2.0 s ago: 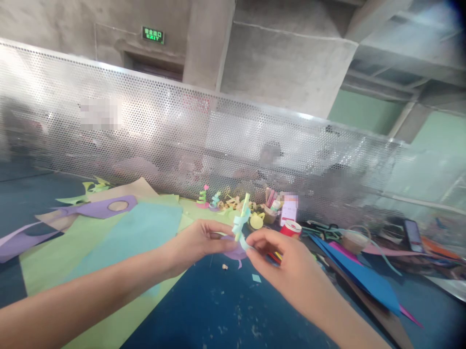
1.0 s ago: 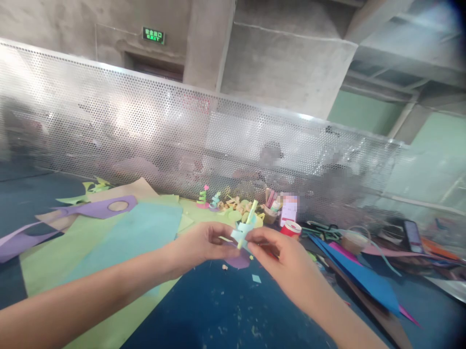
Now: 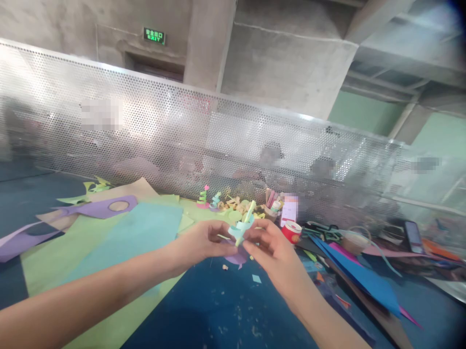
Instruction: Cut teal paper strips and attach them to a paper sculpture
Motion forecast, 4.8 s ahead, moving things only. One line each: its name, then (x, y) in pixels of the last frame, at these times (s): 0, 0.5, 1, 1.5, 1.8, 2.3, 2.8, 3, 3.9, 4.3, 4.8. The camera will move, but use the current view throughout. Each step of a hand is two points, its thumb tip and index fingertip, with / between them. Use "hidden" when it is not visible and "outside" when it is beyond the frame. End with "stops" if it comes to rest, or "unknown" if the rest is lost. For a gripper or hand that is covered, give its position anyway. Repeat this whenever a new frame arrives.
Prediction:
left hand: (239, 251)/(239, 240) (240, 252)/(246, 234) (241, 252)/(250, 239) (242, 251)/(249, 237) (241, 251)/(247, 238) (241, 251)/(245, 242) (242, 256)/(248, 247) (242, 257)/(247, 250) (242, 255)/(248, 250) (242, 254)/(248, 249) (241, 253)/(249, 246)
right hand: (245, 242)/(249, 229) (249, 241)/(250, 231) (252, 242)/(252, 234) (248, 243)/(246, 243) (249, 245)/(249, 247) (248, 246)/(248, 247) (247, 247)/(246, 247) stops

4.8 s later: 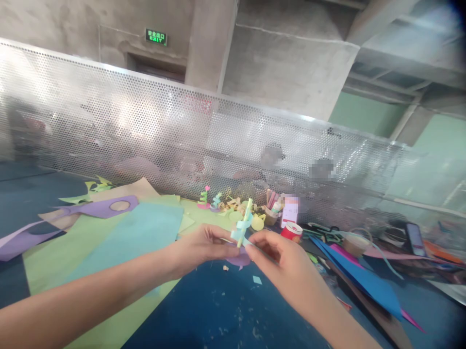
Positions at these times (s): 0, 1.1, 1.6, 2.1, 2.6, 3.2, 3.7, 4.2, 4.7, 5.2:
paper sculpture with teal spiral and purple base: (242, 233) (241, 231) (236, 227) (237, 237) (247, 266) (247, 241) (239, 226) stops
left hand: (242, 253)/(250, 246) (242, 252)/(244, 243) (235, 244)/(235, 237) (230, 259)/(235, 257) (238, 266)/(243, 267) (238, 255)/(244, 252) (233, 242)/(235, 234) (234, 239)/(240, 238) (234, 243)/(237, 236) (234, 243)/(237, 236)
right hand: (251, 249)/(247, 250) (262, 257)/(253, 236) (270, 269)/(252, 280) (225, 278)/(235, 288) (243, 257)/(234, 259) (244, 238)/(240, 237) (250, 235)/(250, 234) (254, 237)/(258, 241) (256, 239)/(261, 243) (250, 242)/(252, 244)

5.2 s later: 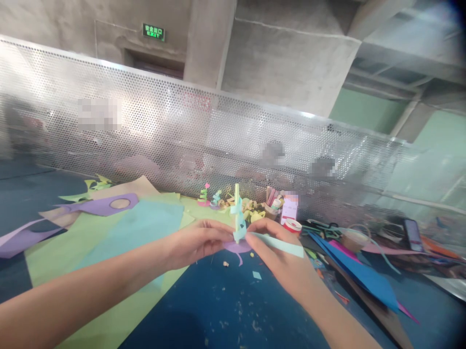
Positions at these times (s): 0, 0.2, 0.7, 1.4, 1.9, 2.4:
right hand: (249, 237)/(251, 240) (249, 237)/(250, 239) (251, 236)/(251, 238) (250, 235)/(253, 242) (250, 241)/(249, 236) (327, 292)/(337, 293)

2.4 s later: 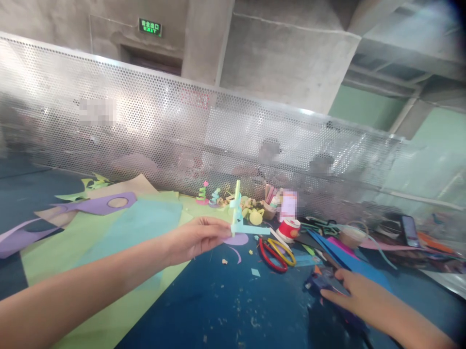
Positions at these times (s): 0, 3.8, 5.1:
paper sculpture with teal spiral and purple base: (237, 216) (244, 223) (250, 240)
dark blue glue gun: (331, 291) (335, 310) hidden
left hand: (229, 235)/(232, 228) (238, 241)/(239, 236) (242, 259)/(250, 250)
right hand: (325, 288)/(335, 290) (315, 273)/(314, 259) (254, 252)/(243, 246)

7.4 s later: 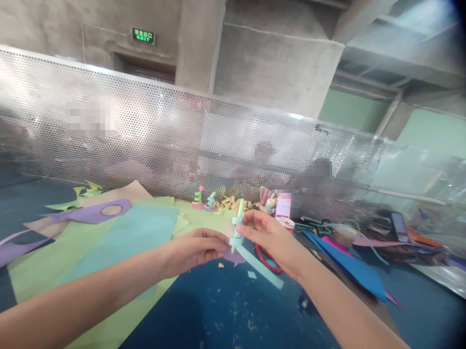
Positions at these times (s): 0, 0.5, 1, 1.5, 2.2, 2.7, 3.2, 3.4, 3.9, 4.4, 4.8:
paper sculpture with teal spiral and purple base: (237, 235) (237, 234) (237, 232) (236, 231) (225, 254) (234, 267) (234, 265) (234, 264) (239, 260) (254, 250) (254, 249)
left hand: (229, 248)/(233, 245) (229, 248)/(233, 243) (229, 247)/(232, 242) (227, 246)/(230, 242) (223, 266)/(228, 269) (221, 280)/(230, 278) (221, 277)/(230, 275) (221, 275)/(230, 274) (227, 270)/(231, 273) (231, 262)/(247, 258) (238, 259)/(244, 256)
right hand: (239, 226)/(238, 222) (242, 225)/(237, 218) (243, 220)/(240, 222) (254, 211)/(249, 219) (249, 238)/(242, 237) (242, 247)/(232, 244) (242, 253)/(235, 245) (243, 248)/(235, 241) (251, 232)/(243, 228) (262, 220)/(260, 224) (263, 220)/(262, 224)

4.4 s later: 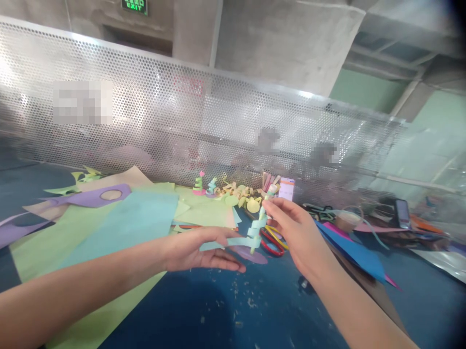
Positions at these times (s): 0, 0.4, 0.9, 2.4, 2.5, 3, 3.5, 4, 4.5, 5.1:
paper sculpture with teal spiral and purple base: (256, 233) (256, 231) (249, 225) (247, 227) (246, 234) (246, 275) (257, 295) (233, 259) (229, 237) (234, 236)
left hand: (230, 244)/(248, 241) (238, 241)/(245, 238) (240, 253)/(239, 226) (222, 236)/(239, 236) (223, 239)/(240, 240) (225, 273)/(243, 274) (236, 289)/(250, 266) (236, 258)/(238, 243) (231, 250)/(238, 240) (230, 240)/(237, 238)
right hand: (265, 201)/(263, 206) (266, 202)/(265, 206) (269, 201)/(266, 202) (253, 260)/(244, 263) (248, 259)/(243, 265) (253, 279)/(242, 281) (249, 284)/(245, 280) (238, 242)/(241, 255) (240, 239)/(237, 239) (241, 248)/(236, 247)

